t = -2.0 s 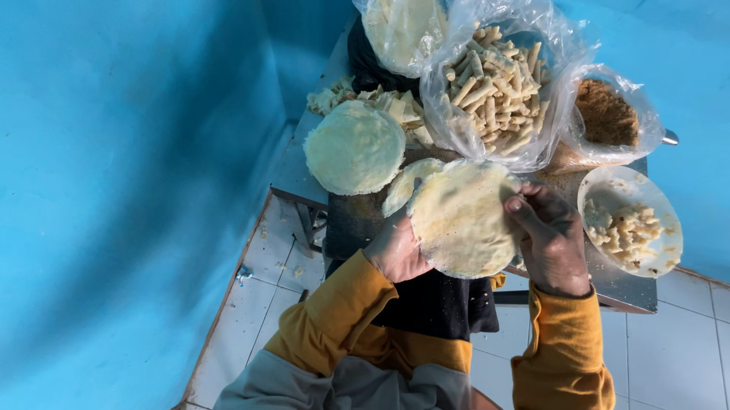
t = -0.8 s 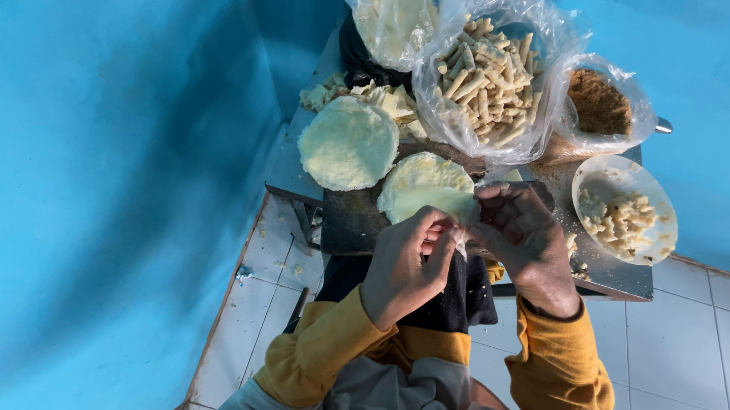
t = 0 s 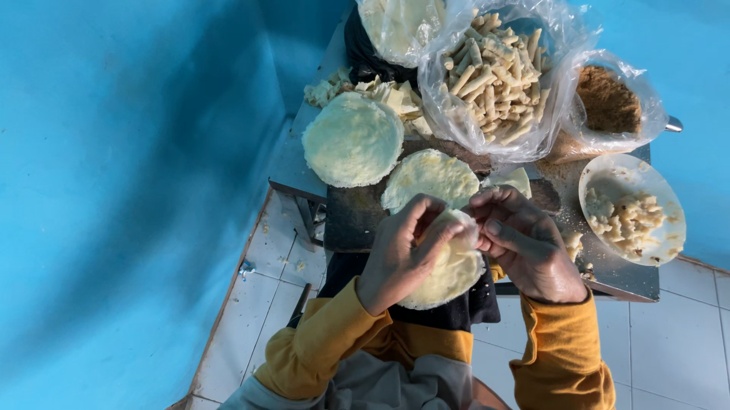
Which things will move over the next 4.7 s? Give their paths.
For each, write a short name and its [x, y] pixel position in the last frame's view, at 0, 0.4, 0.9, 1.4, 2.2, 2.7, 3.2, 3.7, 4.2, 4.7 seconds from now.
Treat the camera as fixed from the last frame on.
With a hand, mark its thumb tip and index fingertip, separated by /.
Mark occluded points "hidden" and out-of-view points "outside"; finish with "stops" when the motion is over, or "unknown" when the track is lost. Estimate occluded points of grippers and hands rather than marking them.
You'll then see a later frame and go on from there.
thin round pastry wrapper: [445, 268] [444, 251] [448, 273] [444, 279] [454, 285] [459, 287] [438, 285] [455, 267] [470, 255] [458, 239]
left hand: [461, 223]/[449, 212] [438, 222]/[434, 222] [454, 252]/[450, 255] [438, 247]/[449, 241] [428, 244]/[439, 250] [442, 248]/[445, 236] [429, 245]/[448, 232] [428, 238]/[443, 229] [423, 251]/[436, 227] [409, 227]/[417, 214]
right hand: [492, 226]/[479, 201] [483, 240]/[485, 214] [482, 242]/[480, 210] [468, 253]/[469, 239] [475, 268]/[472, 270] [474, 256]/[472, 233] [482, 241]/[483, 217] [481, 236]/[474, 241] [498, 205]/[493, 198] [493, 202]/[481, 202]

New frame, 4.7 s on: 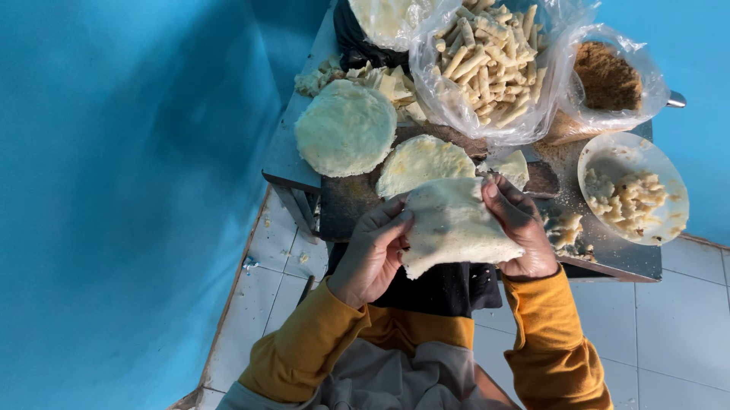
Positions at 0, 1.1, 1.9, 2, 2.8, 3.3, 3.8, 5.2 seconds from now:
thin round pastry wrapper: [456, 225] [422, 175] [414, 169] stops
thin round pastry wrapper: [346, 129] [346, 129] [346, 129] [354, 129] [399, 136] [430, 223] [429, 232] [431, 214]
left hand: [407, 215]/[415, 202] [406, 200]/[416, 197] [360, 167]/[365, 156] [339, 141]/[320, 126] [373, 144]/[373, 131] [417, 205]/[422, 186] [416, 212]/[415, 186] [422, 214]/[417, 208]
right hand: [492, 186]/[480, 186] [474, 204]/[464, 198] [437, 212]/[428, 177] [431, 213]/[419, 177] [468, 179]/[478, 133] [479, 200]/[478, 187] [486, 205]/[480, 204] [450, 216]/[445, 207]

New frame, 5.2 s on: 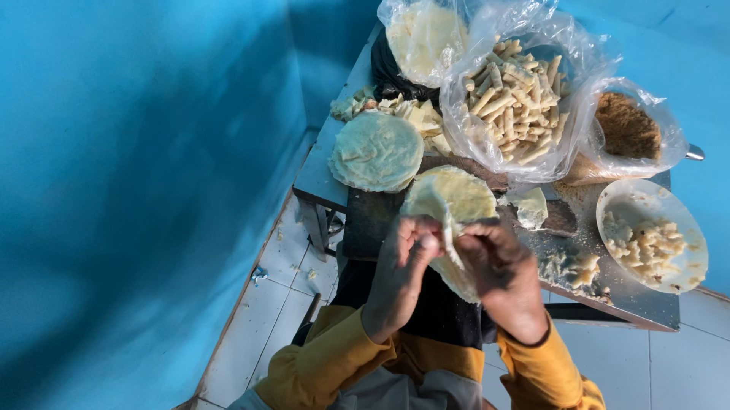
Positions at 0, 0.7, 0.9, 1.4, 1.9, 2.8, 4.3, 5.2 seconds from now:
thin round pastry wrapper: [449, 241] [431, 232] [439, 238] [299, 235] [319, 240] [357, 232] [449, 270] [430, 242]
thin round pastry wrapper: hidden [477, 257] [477, 263] [542, 212] [447, 202] stops
left hand: [440, 241]/[435, 235] [409, 226]/[419, 244] [430, 238]/[429, 230] [284, 234]/[277, 217] [298, 232]/[301, 218] [344, 224]/[342, 211] [427, 246]/[437, 239] [438, 260]/[442, 265]
right hand: [466, 246]/[461, 236] [485, 224]/[485, 213] [489, 229]/[488, 214] [540, 183]/[539, 180] [453, 222]/[444, 206] [494, 198]/[497, 187] [499, 250]/[487, 248] [449, 272]/[462, 251]

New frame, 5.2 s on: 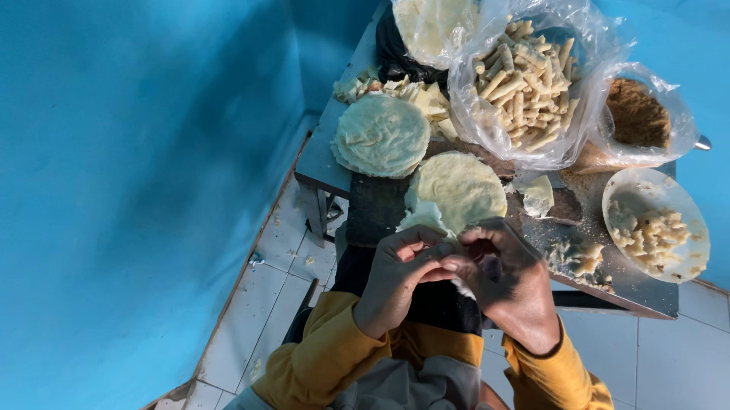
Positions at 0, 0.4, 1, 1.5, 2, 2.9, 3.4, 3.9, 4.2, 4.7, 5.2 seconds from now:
thin round pastry wrapper: [433, 229] [432, 231] [444, 236] [441, 233] [441, 249] [437, 263] [438, 256] [429, 244] [423, 235] [367, 209] [414, 208]
torn piece of pastry wrapper: hidden hidden hidden hidden hidden hidden hidden [479, 253] [488, 249] [513, 230] [434, 111]
left hand: [442, 247]/[445, 252] [444, 250]/[449, 253] [436, 243]/[434, 240] [444, 235]/[447, 239] [419, 224]/[428, 225] [429, 229]/[437, 234] [422, 221]/[429, 230] [419, 213]/[423, 222] [406, 207]/[408, 218] [357, 192]/[371, 194] [394, 175]/[407, 181]
right hand: [452, 259]/[465, 238] [467, 246]/[467, 238] [470, 242]/[469, 232] [468, 246]/[465, 224] [494, 220]/[489, 216] [449, 270]/[449, 231] [468, 260]/[458, 229] [474, 252]/[470, 243] [483, 239]/[470, 220] [527, 244]/[498, 232] [458, 128]/[450, 104]

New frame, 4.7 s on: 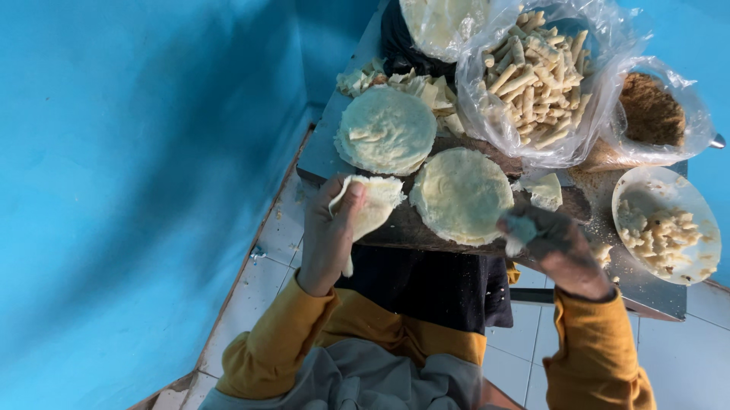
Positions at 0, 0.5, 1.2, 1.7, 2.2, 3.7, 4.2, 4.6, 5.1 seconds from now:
thin round pastry wrapper: [370, 206] [417, 206] [436, 237] [449, 246] [442, 235] [442, 241] stops
torn piece of pastry wrapper: [519, 230] [440, 106] stops
left hand: [359, 189]/[374, 191] [398, 171]/[411, 178] [446, 210]/[451, 207] [460, 231]/[450, 229] [448, 228]/[446, 222] [438, 239]/[441, 231] [443, 247]/[438, 236] [439, 243]/[433, 226] [436, 242]/[438, 229]
right hand: [532, 244]/[503, 231] [463, 123]/[456, 98] [474, 208]/[484, 191] [477, 223]/[477, 216] [472, 234]/[472, 224] [463, 240]/[461, 229] [462, 245]/[462, 236] [461, 241]/[471, 233] [456, 249]/[461, 241]

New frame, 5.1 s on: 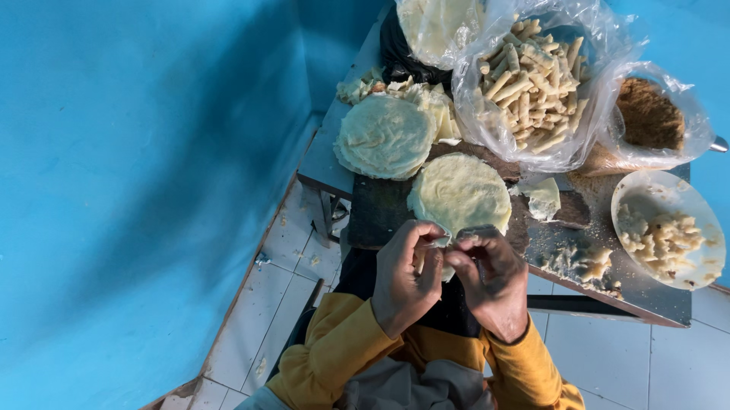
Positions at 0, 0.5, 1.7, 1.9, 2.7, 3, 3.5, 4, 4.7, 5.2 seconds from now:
thin round pastry wrapper: [440, 248] [439, 249] [431, 236] [429, 243] [429, 241] [433, 240] [426, 242] [429, 240] [431, 248] [432, 250]
left hand: [435, 246]/[438, 233] [433, 246]/[434, 233] [428, 251]/[420, 236] [421, 244]/[417, 237] [426, 254]/[418, 245] [433, 254]/[427, 243] [426, 254]/[416, 234] [423, 249]/[416, 232] [429, 263]/[423, 239] [422, 268]/[419, 249]
right hand: [456, 254]/[461, 246] [463, 241]/[460, 236] [456, 257]/[466, 246] [456, 257]/[459, 245] [449, 254]/[454, 251] [443, 259]/[454, 252] [445, 259]/[445, 251] [437, 262]/[445, 247] [454, 262]/[453, 249] [449, 269]/[445, 255]

